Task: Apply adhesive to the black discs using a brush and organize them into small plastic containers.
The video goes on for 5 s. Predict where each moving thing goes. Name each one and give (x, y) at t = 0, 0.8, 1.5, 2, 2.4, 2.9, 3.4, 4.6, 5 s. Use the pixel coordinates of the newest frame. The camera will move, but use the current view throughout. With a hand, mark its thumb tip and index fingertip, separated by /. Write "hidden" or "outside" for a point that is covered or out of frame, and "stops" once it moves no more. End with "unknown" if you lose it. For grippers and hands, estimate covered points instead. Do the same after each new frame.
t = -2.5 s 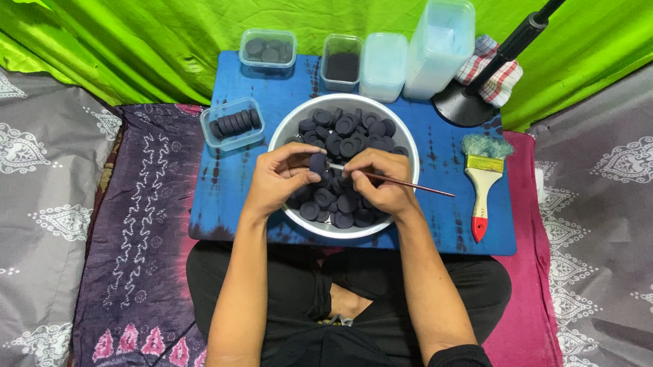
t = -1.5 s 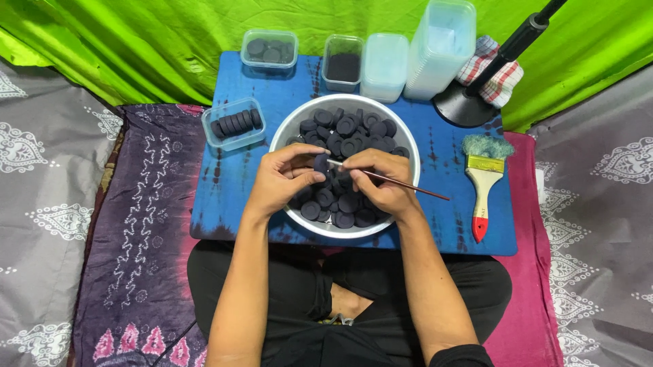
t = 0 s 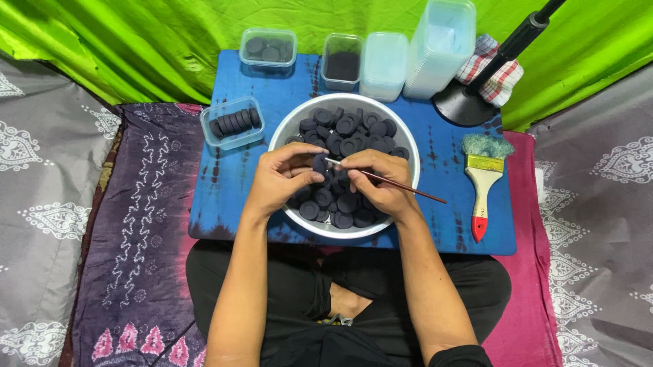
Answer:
left hand: (326, 177)/(322, 150) (323, 176)/(319, 147) (325, 177)/(320, 149) (325, 176)/(321, 146) (321, 174)/(318, 145) (317, 166)/(319, 144) (313, 166)/(317, 146) (315, 169)/(317, 147) (322, 177)/(321, 151)
right hand: (350, 167)/(341, 166) (349, 169)/(341, 172) (351, 167)/(342, 167) (346, 175)/(340, 181) (356, 161)/(347, 161) (345, 180)/(338, 185) (356, 161)/(347, 160) (348, 174)/(340, 176) (356, 161)/(346, 161)

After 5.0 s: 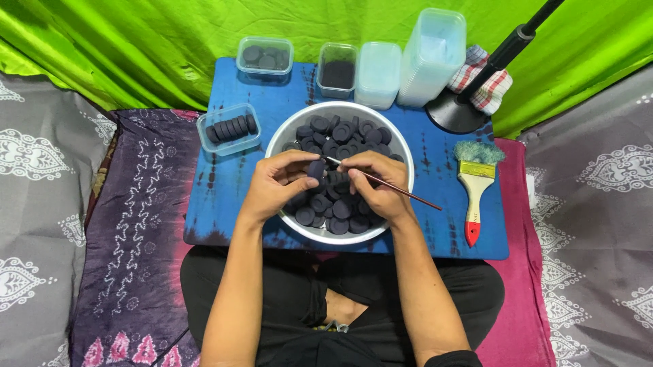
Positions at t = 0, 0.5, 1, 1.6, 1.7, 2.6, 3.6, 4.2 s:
thin red-handled brush: (382, 181) (387, 187) (388, 179) (391, 170) (393, 168) (386, 171) (390, 174) (385, 171)
left hand: (318, 181)/(317, 156) (322, 178)/(319, 151) (317, 165)/(322, 151) (326, 168)/(326, 159) stops

